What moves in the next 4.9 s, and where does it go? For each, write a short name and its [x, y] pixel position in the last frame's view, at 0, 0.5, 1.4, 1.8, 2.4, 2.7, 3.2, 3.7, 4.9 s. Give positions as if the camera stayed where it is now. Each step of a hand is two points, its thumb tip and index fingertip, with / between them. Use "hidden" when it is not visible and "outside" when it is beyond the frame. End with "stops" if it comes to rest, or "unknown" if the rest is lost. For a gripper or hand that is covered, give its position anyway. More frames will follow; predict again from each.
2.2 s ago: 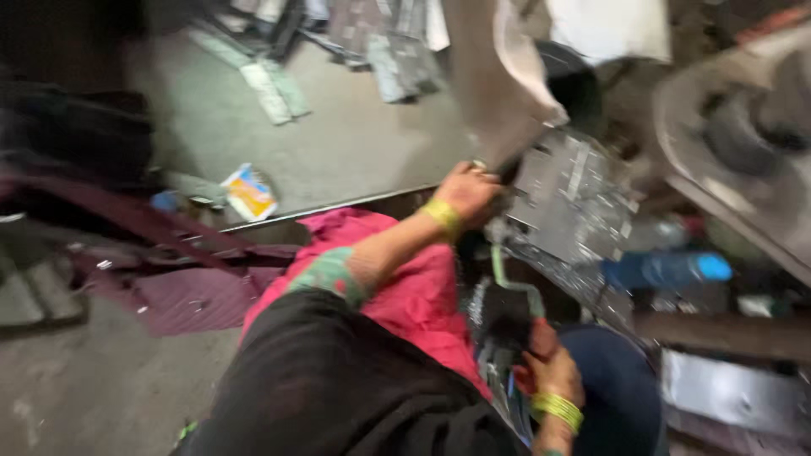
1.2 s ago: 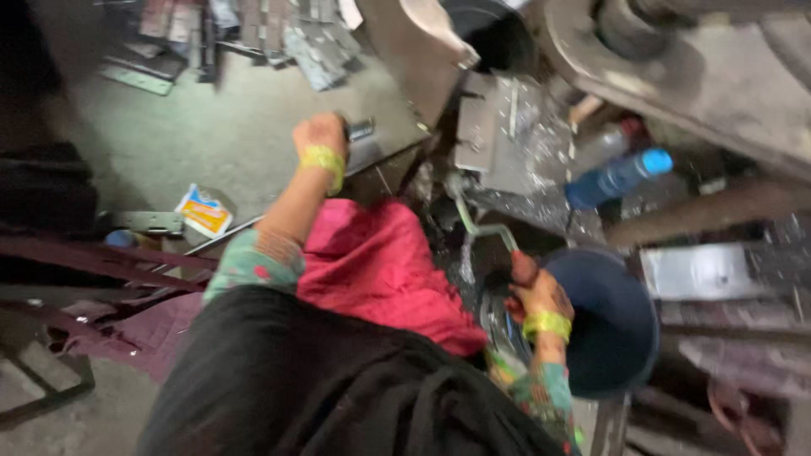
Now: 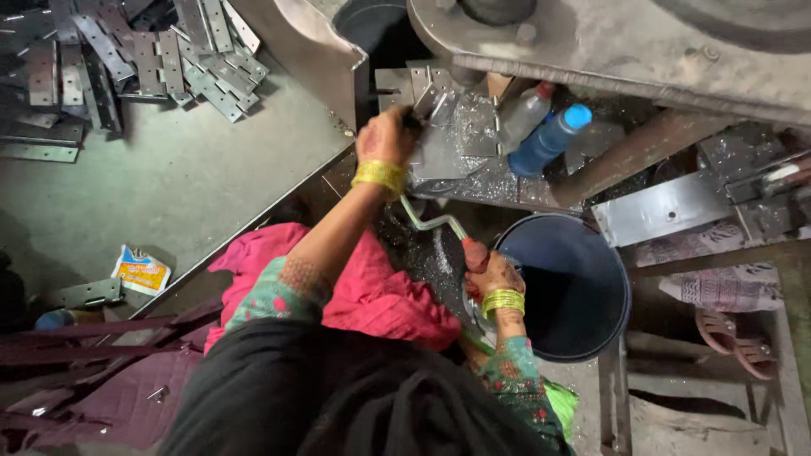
steel butt hinge: [428, 120] [439, 143] [437, 125] [439, 106] [436, 90] [438, 159] [447, 137] [440, 137] [438, 102]
left hand: [404, 137]/[406, 122] [442, 179]/[438, 168] [440, 149]/[432, 146] [437, 137]/[434, 122] [435, 120]/[432, 105] [442, 186]/[441, 160] [457, 155]/[457, 139] [439, 159]/[435, 151] [439, 135]/[436, 125]
right hand: [466, 273]/[484, 263] [477, 266]/[490, 249] [460, 275]/[481, 262] [463, 278]/[484, 266] [469, 274]/[482, 264] [474, 258]/[487, 245] [476, 265]/[497, 244] [468, 273]/[490, 253] [467, 271]/[487, 263]

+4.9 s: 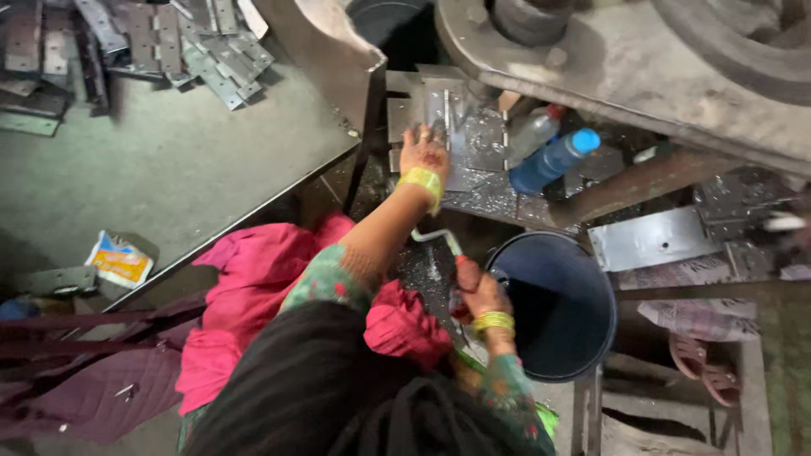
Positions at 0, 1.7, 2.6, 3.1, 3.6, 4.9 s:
bent metal lever with red cloth-wrapped grip: [454, 244] [466, 206] [444, 208] [441, 208] [434, 212] [428, 238]
steel butt hinge: [446, 114] [410, 89] stops
steel butt hinge: hidden hidden [243, 116] [211, 96] [408, 156] [418, 145]
steel butt hinge: hidden [128, 99] [231, 171] stops
left hand: [441, 147]/[439, 135] [135, 106]/[113, 98] [205, 148]/[201, 161] [224, 103]/[208, 89] [400, 184]/[405, 162] [415, 168]/[413, 157]
right hand: [457, 287]/[478, 280] [476, 220]/[501, 203] [454, 241]/[483, 224] [449, 241]/[478, 227] [443, 242]/[467, 229] [439, 275]/[453, 264]

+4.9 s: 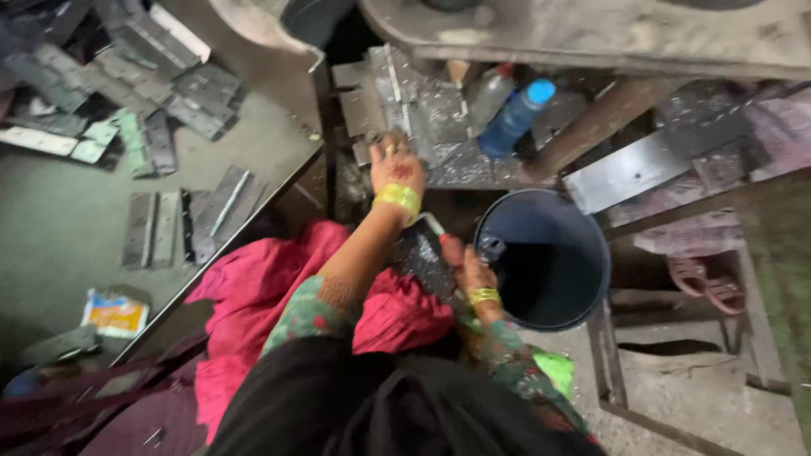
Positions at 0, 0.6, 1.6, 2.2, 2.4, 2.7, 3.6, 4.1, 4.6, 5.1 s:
bent metal lever with red cloth-wrapped grip: [436, 227] [439, 227] [442, 223] [439, 229] [441, 225] [441, 205] [443, 211] [441, 226] stops
steel butt hinge: [405, 137] [402, 121] [403, 103] [399, 88] [399, 86] [416, 161] [409, 136] [409, 139] [405, 118] [403, 101]
left hand: [409, 160]/[404, 149] [404, 147]/[397, 137] [400, 139]/[396, 129] [395, 116]/[387, 96] [399, 124]/[392, 101] [410, 182]/[413, 164] [409, 164]/[406, 141] [423, 167]/[407, 142] [408, 149]/[396, 137] [408, 133]/[399, 119]
right hand: [455, 260]/[466, 246] [464, 256]/[474, 240] [470, 258]/[475, 243] [458, 264]/[465, 250] [467, 259]/[473, 247] [472, 238]/[479, 221] [472, 255]/[481, 231] [460, 263]/[472, 240] [464, 264]/[478, 242] [459, 267]/[470, 247]

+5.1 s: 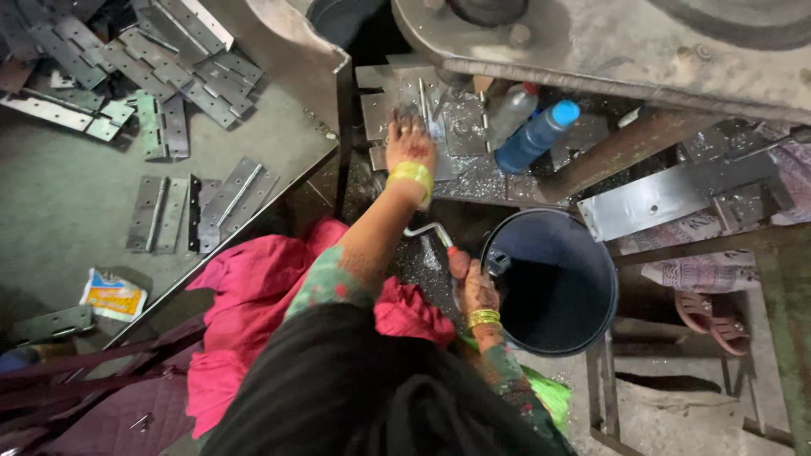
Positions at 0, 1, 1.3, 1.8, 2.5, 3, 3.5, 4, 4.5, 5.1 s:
bent metal lever with red cloth-wrapped grip: [445, 238] [444, 237] [459, 232] [459, 232] [459, 232] [459, 232] [459, 232] [459, 232] [454, 221] [457, 225]
pink cloth: [281, 291] [281, 291] [281, 291] [383, 279] [423, 322] [409, 328] [406, 326] [359, 331] [346, 331] [346, 331]
steel butt hinge: [239, 195] [239, 195] [239, 195] [239, 195] [239, 195] [239, 195] [239, 195] [239, 195] [263, 177] [279, 185]
left hand: [423, 140]/[416, 125] [402, 248]/[399, 215] [380, 298]/[416, 253] [421, 329]/[456, 289] [428, 343]/[464, 316] [392, 351]/[422, 322] [355, 323]/[370, 298] [263, 375]/[279, 358] [270, 190]/[251, 165] [268, 171]/[273, 168]
right hand: [462, 279]/[474, 260] [449, 272]/[456, 243] [419, 306]/[432, 281] [377, 297]/[381, 287] [420, 356]/[440, 348] [435, 349]/[449, 341] [397, 362]/[418, 333] [427, 375]/[426, 368] [483, 262]/[502, 238] [483, 267]/[499, 246]

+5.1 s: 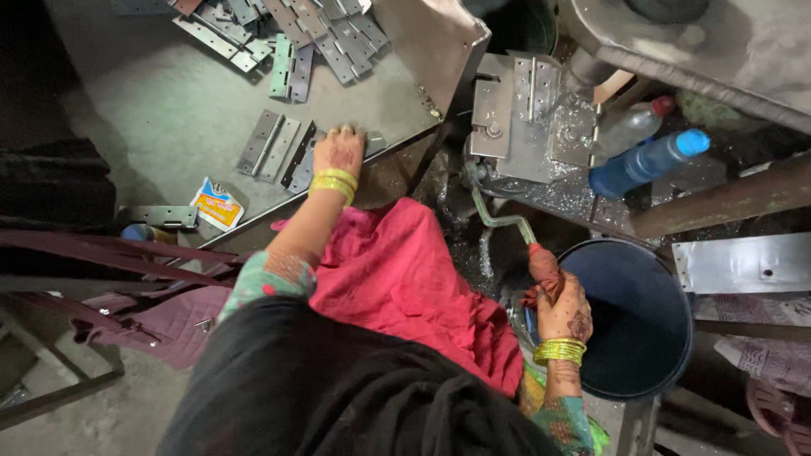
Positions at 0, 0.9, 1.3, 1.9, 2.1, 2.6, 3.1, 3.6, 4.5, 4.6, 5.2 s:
bent metal lever with red cloth-wrapped grip: [527, 233] [523, 233] [524, 234] [530, 230] [517, 241] [517, 241] [519, 241] [514, 243] [538, 226] stops
steel butt hinge: [359, 148] [531, 137] [522, 176] [524, 143] [525, 137] [525, 120] [532, 103] [534, 89] [552, 124] [537, 134] [525, 150]
left hand: [350, 134]/[355, 134] [510, 129]/[510, 124] [510, 190]/[509, 179] [522, 162]/[515, 149] [521, 163]/[515, 155] [521, 154]/[514, 141] [522, 137]/[519, 120] [519, 112]/[519, 96] [552, 150]/[545, 129] [539, 171]/[537, 143] [516, 175]/[516, 150]
right hand: [539, 287]/[562, 270] [526, 285]/[545, 274] [529, 288]/[550, 274] [541, 281]/[558, 272] [519, 287]/[532, 280] [518, 285]/[532, 276] [521, 286]/[538, 275] [527, 291]/[541, 273] [551, 264]/[566, 252] [546, 270]/[568, 245] [544, 278]/[563, 255]

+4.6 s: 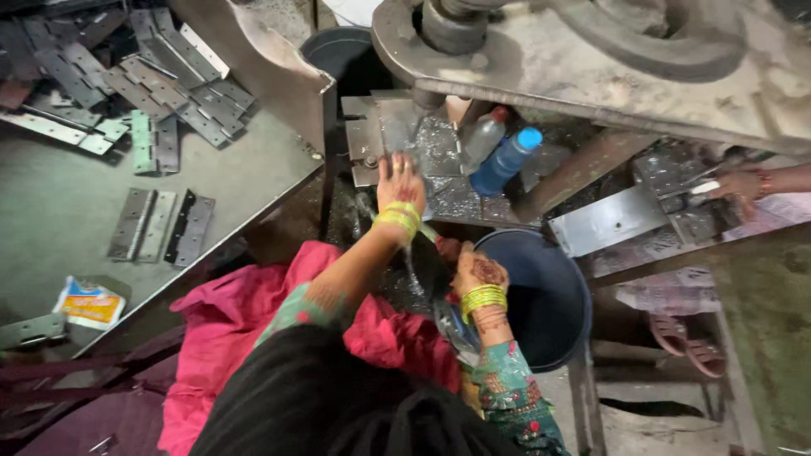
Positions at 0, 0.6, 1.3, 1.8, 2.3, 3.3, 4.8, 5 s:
bent metal lever with red cloth-wrapped grip: [431, 234] [429, 241] [431, 244] [430, 249] [426, 259] [432, 242] [429, 255] [433, 251]
steel butt hinge: [412, 158] [406, 172] [401, 150] [401, 134] [395, 121] [389, 106] stops
dark steel butt hinge: [189, 228] [189, 228] [189, 228] [189, 228] [189, 228] [256, 192] [402, 148] [403, 146]
left hand: [426, 189]/[417, 165] [407, 197]/[402, 175] [404, 173]/[395, 160] [400, 159]/[395, 145] [400, 156]/[392, 137] [260, 195]/[255, 183] [409, 188]/[403, 177] [409, 183]/[402, 175]
right hand: [457, 273]/[468, 246] [455, 281]/[465, 257] [461, 293]/[468, 275] [457, 290]/[463, 280] [449, 295]/[459, 283] [457, 286]/[469, 277] [451, 294]/[459, 284] [460, 294]/[466, 283]

